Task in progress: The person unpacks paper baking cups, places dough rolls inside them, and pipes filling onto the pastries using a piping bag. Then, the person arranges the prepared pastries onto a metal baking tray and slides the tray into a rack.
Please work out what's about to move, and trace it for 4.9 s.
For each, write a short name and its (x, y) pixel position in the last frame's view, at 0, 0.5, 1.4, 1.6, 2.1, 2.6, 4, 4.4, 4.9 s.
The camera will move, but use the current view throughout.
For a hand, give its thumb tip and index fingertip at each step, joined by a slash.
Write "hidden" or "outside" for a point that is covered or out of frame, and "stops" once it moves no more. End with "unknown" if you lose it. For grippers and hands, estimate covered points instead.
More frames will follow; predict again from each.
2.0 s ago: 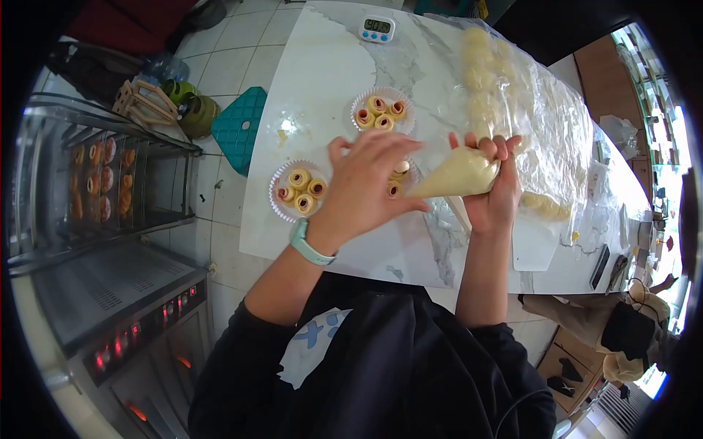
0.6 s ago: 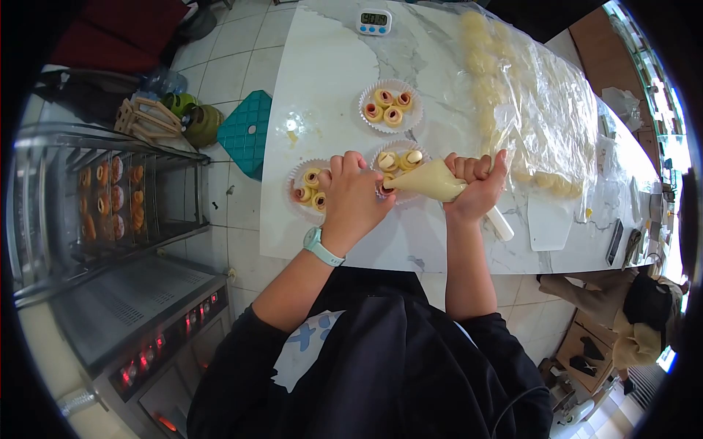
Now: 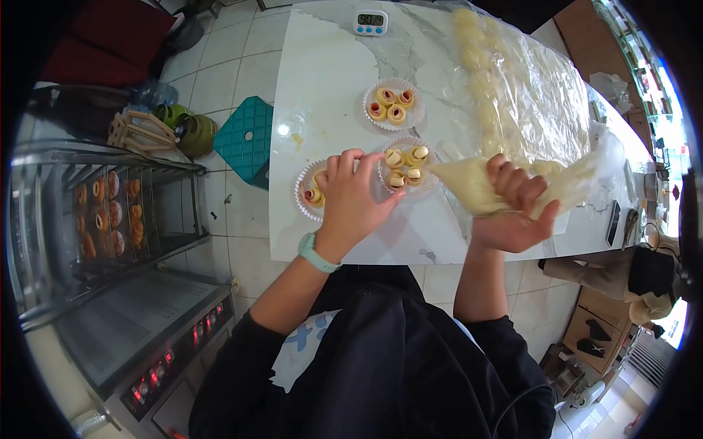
piping bag of pale yellow filling: (480, 184) (442, 178) (381, 171) (377, 172) (354, 158) (345, 159) (329, 184) (329, 204) (379, 193)
left hand: (396, 192)/(384, 160) (391, 194)/(384, 141) (343, 196)/(339, 177) (343, 194)/(340, 182) (317, 192)/(313, 169) (321, 191)/(319, 169) (314, 210)/(305, 186) (346, 219)/(343, 171) (329, 215)/(323, 193)
right hand: (557, 202)/(520, 208) (514, 155)/(480, 162) (455, 135)/(425, 166) (448, 137)/(420, 169) (423, 107)/(399, 145) (401, 110)/(384, 149) (391, 136)/(375, 174) (330, 171)/(319, 173) (462, 173)/(428, 197)

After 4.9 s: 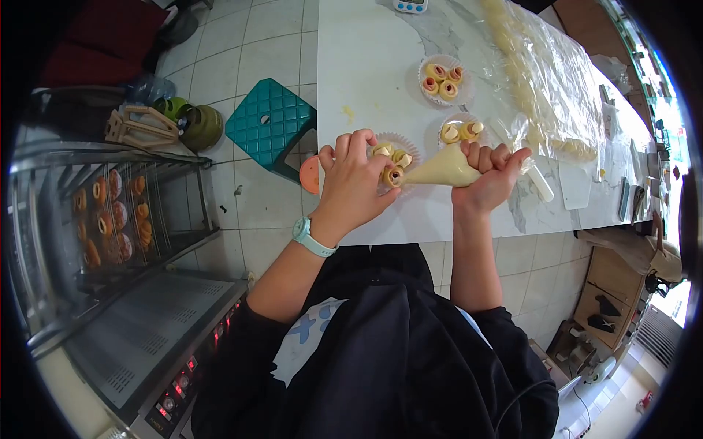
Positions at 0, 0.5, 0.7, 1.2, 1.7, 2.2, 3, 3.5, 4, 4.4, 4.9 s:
piping bag of pale yellow filling: (450, 167) (438, 165) (462, 170) (522, 101) (496, 58) (491, 57) (472, 39) (492, 33) (493, 74) (505, 59) (468, 57)
left hand: (394, 191)/(389, 168) (393, 189)/(390, 171) (398, 191)/(396, 163) (502, 140)/(500, 126) (462, 85)/(455, 66) (458, 82)/(453, 70) (430, 81)/(428, 62) (441, 81)/(438, 64) (452, 100)/(442, 84) (446, 92)/(437, 77) (428, 92)/(423, 79)
right hand: (528, 148)/(500, 169) (516, 146)/(487, 170) (542, 179)/(507, 193) (551, 71)/(523, 81) (530, 36)/(512, 50) (526, 36)/(505, 52) (480, 1)/(487, 36) (504, 6)/(488, 13) (519, 54)/(507, 75) (525, 42)/(505, 46) (476, 27)/(468, 52)

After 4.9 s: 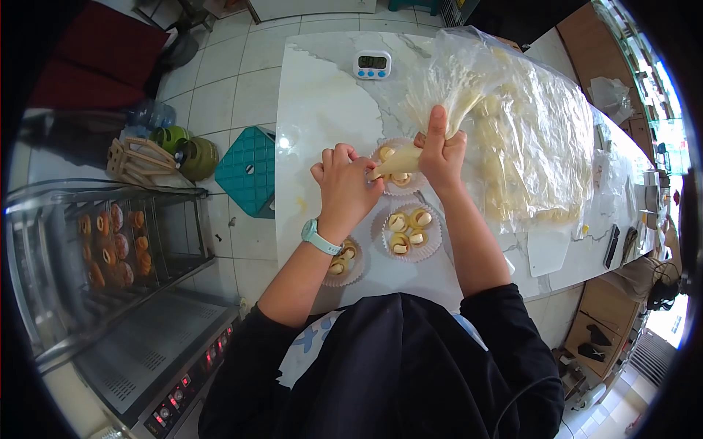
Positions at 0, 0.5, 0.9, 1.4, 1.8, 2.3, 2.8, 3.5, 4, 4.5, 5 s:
piping bag of pale yellow filling: (408, 159) (565, 242) (510, 231) (508, 239) stops
paper cup with four dough rolls: (411, 230) (411, 230) (411, 230) (410, 229) (419, 244) (159, 292) (75, 296) (49, 287) (58, 269) (58, 253) (214, 230)
metal baking tray: hidden hidden hidden hidden hidden (53, 348) (47, 307) (51, 356) (51, 325) (50, 315) (51, 283)
left hand: (377, 180)/(373, 167) (292, 199)/(274, 176) (225, 221)/(218, 208) (385, 229)/(374, 230) (379, 261)/(367, 254) (133, 328)/(130, 315) (63, 316)/(62, 308) (69, 337)/(69, 326) (78, 331)/(76, 331) (75, 334)/(76, 336) (72, 335)/(71, 318)
right hand: (429, 111)/(419, 140) (613, 229)/(599, 221) (538, 240)/(527, 232) (437, 231)/(444, 234) (459, 246)/(455, 226) (143, 277)/(146, 278) (63, 285)/(68, 286) (37, 274)/(43, 274) (46, 249)/(52, 248) (50, 226)/(56, 229) (262, 197)/(251, 170)

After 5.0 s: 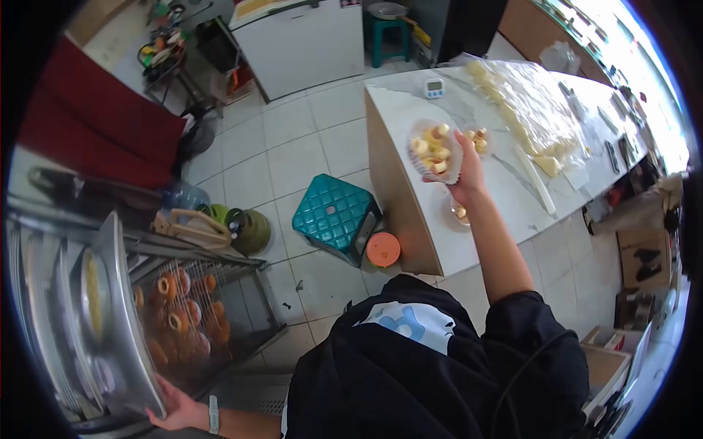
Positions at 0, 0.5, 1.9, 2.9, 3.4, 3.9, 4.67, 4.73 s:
paper cup with four dough rolls: (435, 151) (508, 187) hidden (506, 187) stops
metal baking tray: (113, 318) (108, 303) (103, 384) (101, 392) (118, 323) (110, 311) stops
left hand: (143, 400)/(139, 380) (143, 400)/(140, 381) (140, 407)/(129, 393) (159, 410)/(148, 390) (167, 403)/(161, 406) (153, 413)/(163, 414) stops
right hand: (457, 128)/(427, 131) (526, 177)/(516, 177) (113, 281)/(116, 277) (119, 286)/(121, 281) (152, 248)/(160, 238) (448, 93)/(441, 67) (441, 95)/(427, 71) (444, 93)/(433, 69)

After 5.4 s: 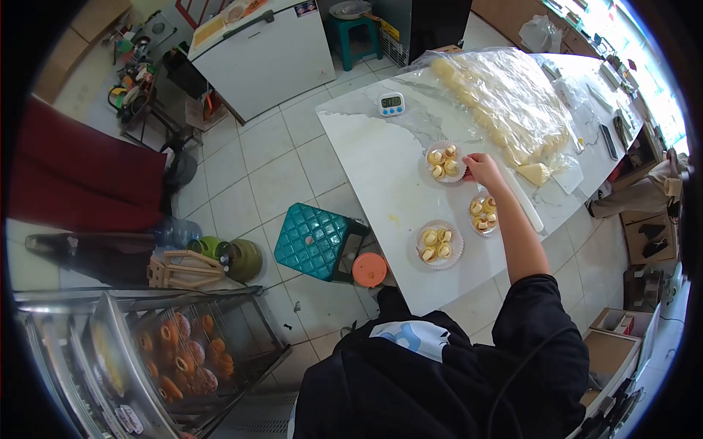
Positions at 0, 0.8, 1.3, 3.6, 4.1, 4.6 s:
paper cup with four dough rolls: (484, 213) (484, 213) (484, 213) (488, 208) (479, 197) (143, 422)
paper cup with four dough rolls: (445, 161) (451, 152) (369, 154) hidden hidden (140, 424)
metal baking tray: (121, 368) (122, 370) (141, 379) (108, 363) (132, 375) (146, 376)
left hand: (172, 438)/outside outside (188, 436)/outside outside outside/(173, 428) outside/(169, 432)
right hand: (464, 154)/(462, 160) (476, 138)/(470, 142) (389, 118)/(374, 129) (510, 200)/(508, 199) (501, 180)/(480, 174) (120, 412)/(133, 412)

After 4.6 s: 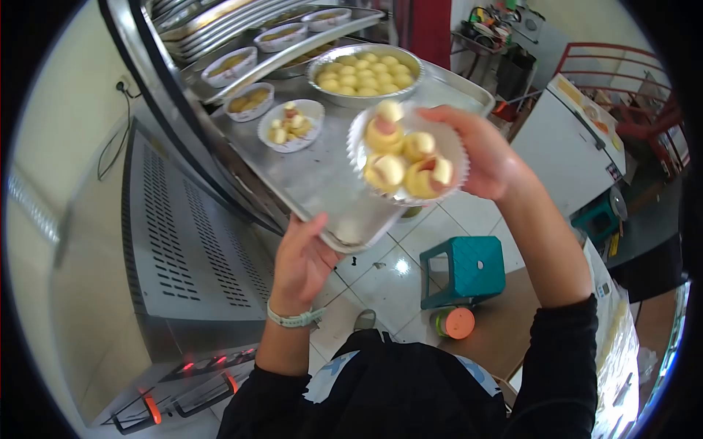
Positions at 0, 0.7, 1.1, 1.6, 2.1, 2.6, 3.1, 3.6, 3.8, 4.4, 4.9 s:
paper cup with four dough rolls: (408, 153) (354, 165) (354, 165) (354, 165) (354, 165) (354, 165) (354, 165) (354, 165) (354, 165) (354, 165) (359, 175)
paper cup with four dough rolls: (553, 364) (553, 364) (553, 364) (558, 366) (575, 342) (543, 186) (511, 139) (451, 110) (444, 109) (422, 121) (417, 126)
metal baking tray: (349, 132) (359, 125) (367, 102) (371, 113) (362, 132) stops
left hand: (318, 214)/(326, 185) (310, 226)/(260, 202) (322, 184)/(245, 179) (312, 197)/(232, 221) (268, 155)/(254, 125) (307, 82)/(299, 90) (307, 63)/(295, 66) (308, 57)/(295, 58) (332, 57)/(305, 58) (372, 103)/(365, 86) (371, 156)/(355, 138)
right hand: (427, 107)/(395, 127) (649, 245)/(637, 228) (558, 380)/(552, 378) (565, 376)/(562, 372) (590, 341)/(581, 333) (564, 169)/(541, 162) (529, 116)/(505, 120) (466, 76)/(449, 91) (457, 74)/(442, 89) (430, 82)/(417, 99) (431, 93)/(422, 88)

